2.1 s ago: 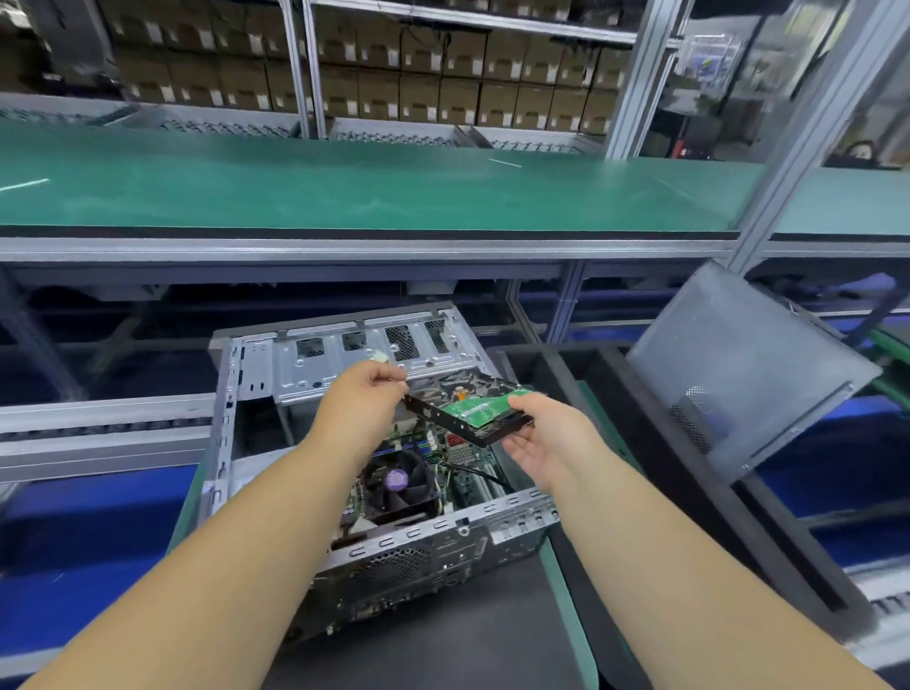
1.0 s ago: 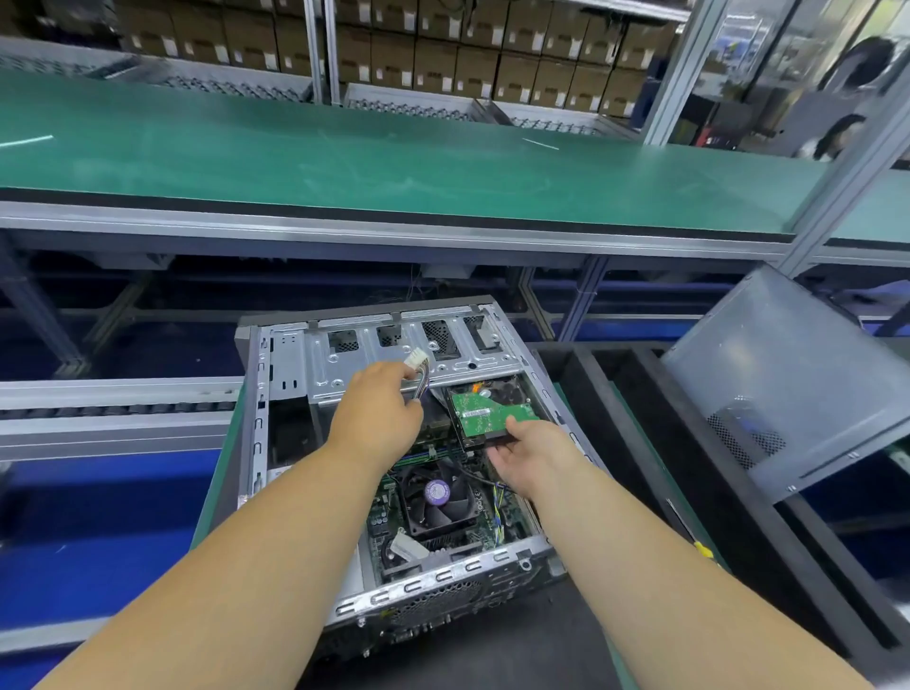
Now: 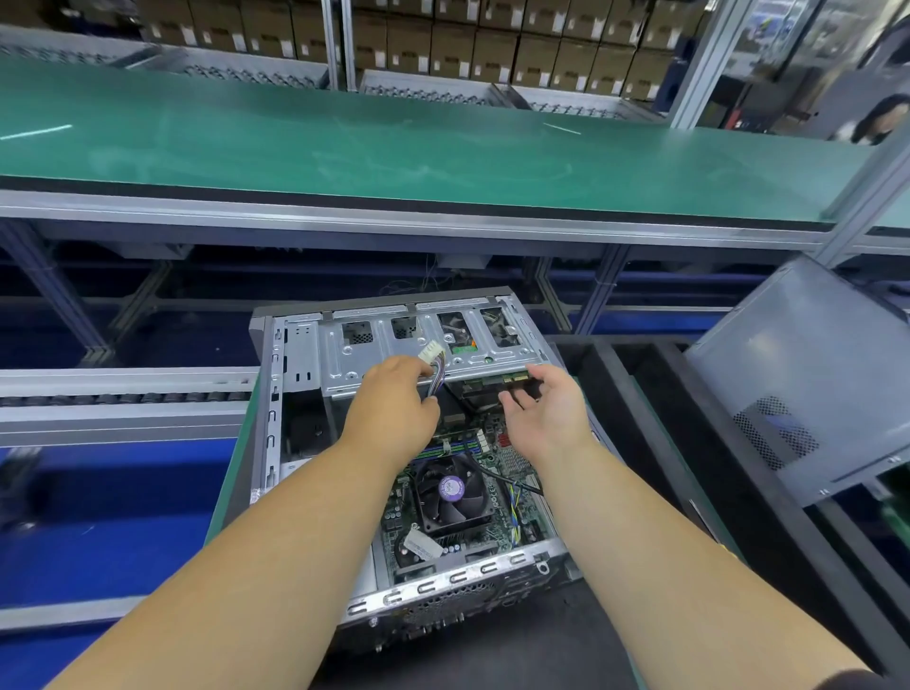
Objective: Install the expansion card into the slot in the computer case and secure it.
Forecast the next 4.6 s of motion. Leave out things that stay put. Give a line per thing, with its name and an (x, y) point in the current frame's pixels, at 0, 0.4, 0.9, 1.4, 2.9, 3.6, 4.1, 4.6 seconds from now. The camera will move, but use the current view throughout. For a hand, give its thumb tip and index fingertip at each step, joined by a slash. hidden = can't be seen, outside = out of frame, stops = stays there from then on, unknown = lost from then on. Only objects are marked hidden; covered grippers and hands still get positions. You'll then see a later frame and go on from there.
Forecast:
yellow and black screwdriver: (731, 561) (731, 561) (731, 561) (731, 561) (690, 585) (770, 538) (761, 535) (803, 458)
small screw: hidden hidden hidden hidden hidden (727, 550) (667, 542) (689, 487)
left hand: (429, 393)/(426, 365) (436, 383)/(438, 357) (638, 425)/(649, 400) (754, 502)/(766, 480) (625, 560)/(638, 551) (685, 561)/(671, 524) (669, 532)/(657, 526) (682, 493)/(693, 493)
right hand: (520, 370)/(527, 373) (530, 376)/(523, 385) (715, 396)/(697, 386) (725, 514)/(737, 508) (694, 581)/(686, 584) (769, 534)/(772, 537) (761, 530)/(762, 530) (797, 449)/(806, 448)

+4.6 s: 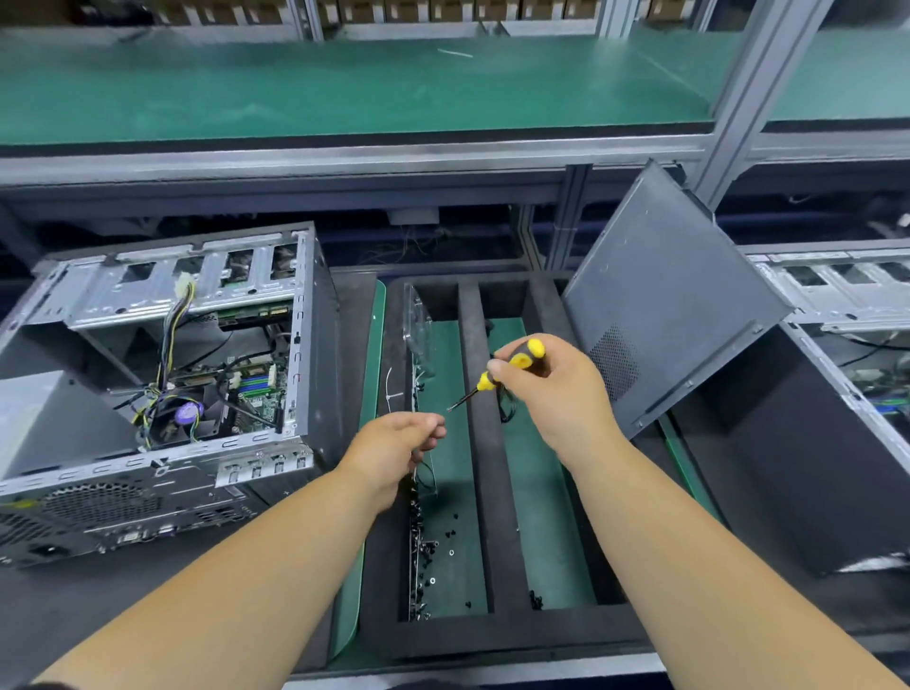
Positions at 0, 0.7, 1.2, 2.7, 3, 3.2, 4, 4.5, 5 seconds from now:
yellow and black screwdriver: (493, 374) (478, 300) (408, 259) (173, 207) (182, 216) (184, 217) (178, 224) (192, 227) (179, 229)
small screw: (442, 415) (411, 344) (350, 304) (170, 275) (179, 279) (181, 281) (180, 288) (190, 287) (179, 286)
left hand: (434, 422)/(444, 422) (409, 343)/(427, 353) (345, 303)/(363, 315) (241, 313)/(241, 316) (247, 319)/(232, 319) (245, 321)/(227, 318) (247, 318)/(233, 316) stops
right hand: (494, 366)/(501, 364) (490, 276)/(494, 286) (424, 227)/(426, 235) (163, 194)/(164, 187) (170, 206)/(177, 200) (173, 205)/(180, 200) (162, 218)/(177, 218) (187, 187)/(169, 201) (182, 183)/(151, 192)

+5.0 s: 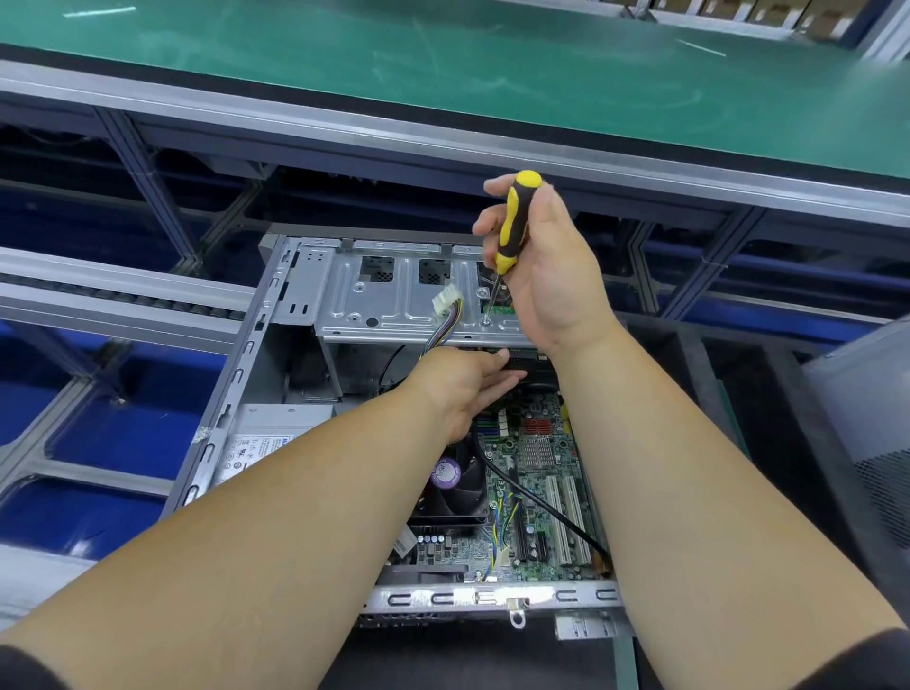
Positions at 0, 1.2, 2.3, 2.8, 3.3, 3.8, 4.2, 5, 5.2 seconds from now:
left hand: (510, 356)/(499, 357) (511, 355)/(482, 347) (513, 355)/(500, 354) stops
right hand: (540, 190)/(488, 193) (505, 210)/(504, 203) (538, 188)/(505, 188) (548, 189)/(501, 187) (555, 187)/(500, 184) (557, 187)/(506, 180) (545, 190)/(507, 190) (532, 204)/(501, 198) (527, 205)/(513, 199)

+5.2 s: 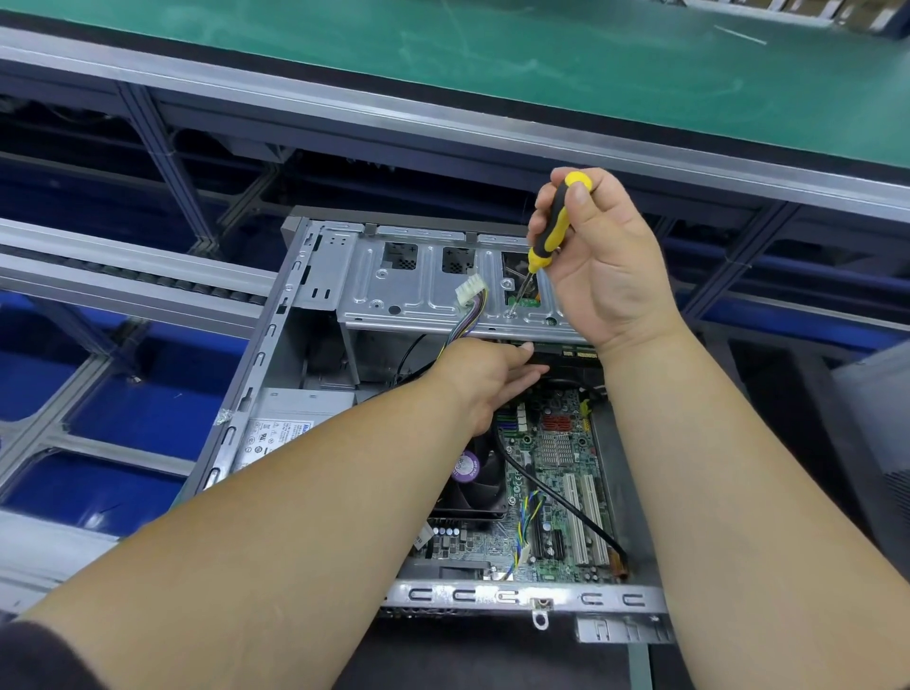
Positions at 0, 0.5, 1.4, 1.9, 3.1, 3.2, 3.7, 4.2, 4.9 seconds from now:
yellow and black screwdriver: (545, 246) (547, 243) (592, 253) (903, 425) (777, 620) (759, 623) (764, 622) (887, 614) outside
small screw: hidden hidden hidden hidden hidden hidden hidden (817, 645) (764, 594)
left hand: (536, 349)/(521, 347) (535, 348)/(518, 347) (540, 378)/(536, 409) (679, 407)/(697, 418) (655, 615)/(707, 605) (655, 612)/(709, 600) (654, 605)/(706, 598) (726, 604)/(733, 565) (748, 600)/(773, 603)
right hand: (563, 194)/(549, 187) (562, 195)/(555, 185) (597, 226)/(609, 226) outside (773, 612)/(776, 612) (752, 617)/(754, 615) (758, 617)/(760, 616) outside/(898, 598) outside

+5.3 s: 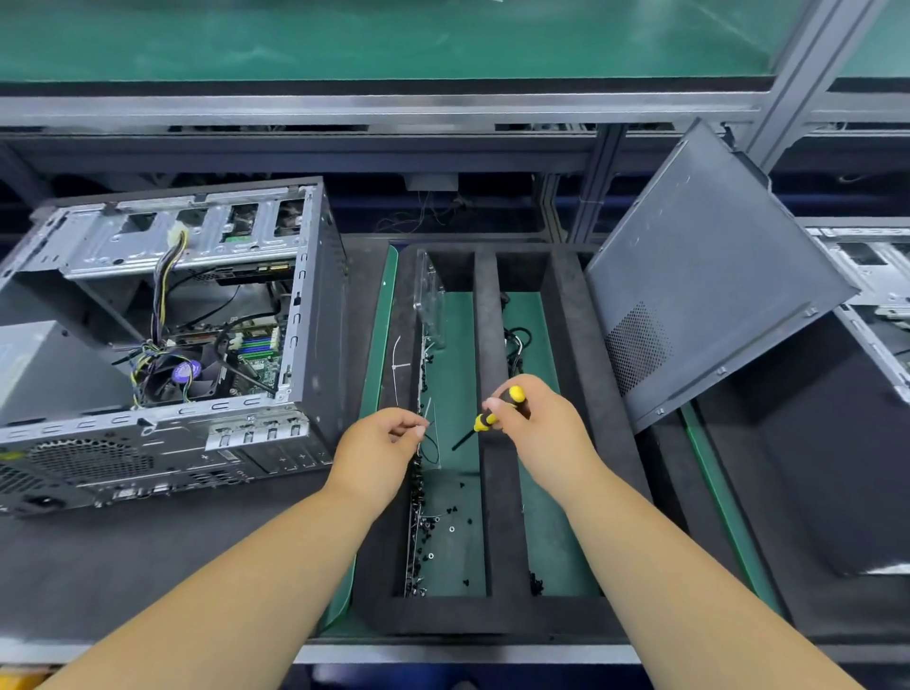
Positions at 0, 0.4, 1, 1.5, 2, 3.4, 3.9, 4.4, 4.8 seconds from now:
yellow and black screwdriver: (489, 418) (499, 375) (499, 417) (499, 417) (496, 415) (472, 243) (254, 122) (136, 55) (228, 120)
small screw: (425, 427) hidden hidden hidden hidden (404, 304) (213, 218) (99, 141) (213, 189)
left hand: (419, 427)/(431, 426) (416, 424)/(429, 418) (434, 428)/(442, 423) (444, 424)/(452, 419) (429, 385)/(435, 382) (397, 308)/(405, 302) (200, 221)/(217, 219) (94, 182)/(100, 156) (242, 219)/(258, 198)
right hand: (493, 398)/(494, 406) (503, 392)/(495, 367) (490, 455)/(493, 420) (485, 438)/(496, 410) (474, 428)/(505, 402) (520, 182)/(509, 192) (263, 82)/(289, 4) (134, 18)/outside (232, 100)/(218, 17)

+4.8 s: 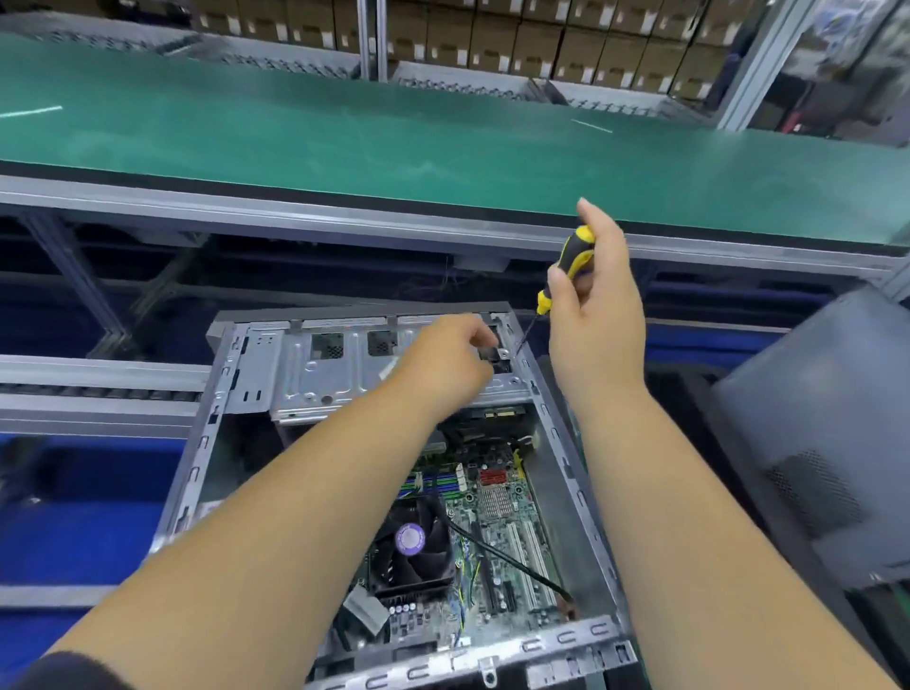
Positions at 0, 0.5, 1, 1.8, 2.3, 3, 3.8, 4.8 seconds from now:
yellow and black screwdriver: (550, 292) (539, 317) (540, 321) (540, 326) (540, 322) (531, 323) stops
small screw: (513, 356) (510, 375) stops
left hand: (479, 364)/(497, 343) (512, 390)/(515, 361) (528, 420)/(514, 360) (519, 432)/(505, 363) (508, 428)/(502, 371) stops
right hand: (560, 273)/(581, 202) (545, 301)/(564, 241) (547, 304)/(561, 244) (543, 295)/(536, 279) (565, 273)/(524, 277) (528, 277)/(527, 275) (537, 275)/(534, 274) (556, 277)/(526, 276)

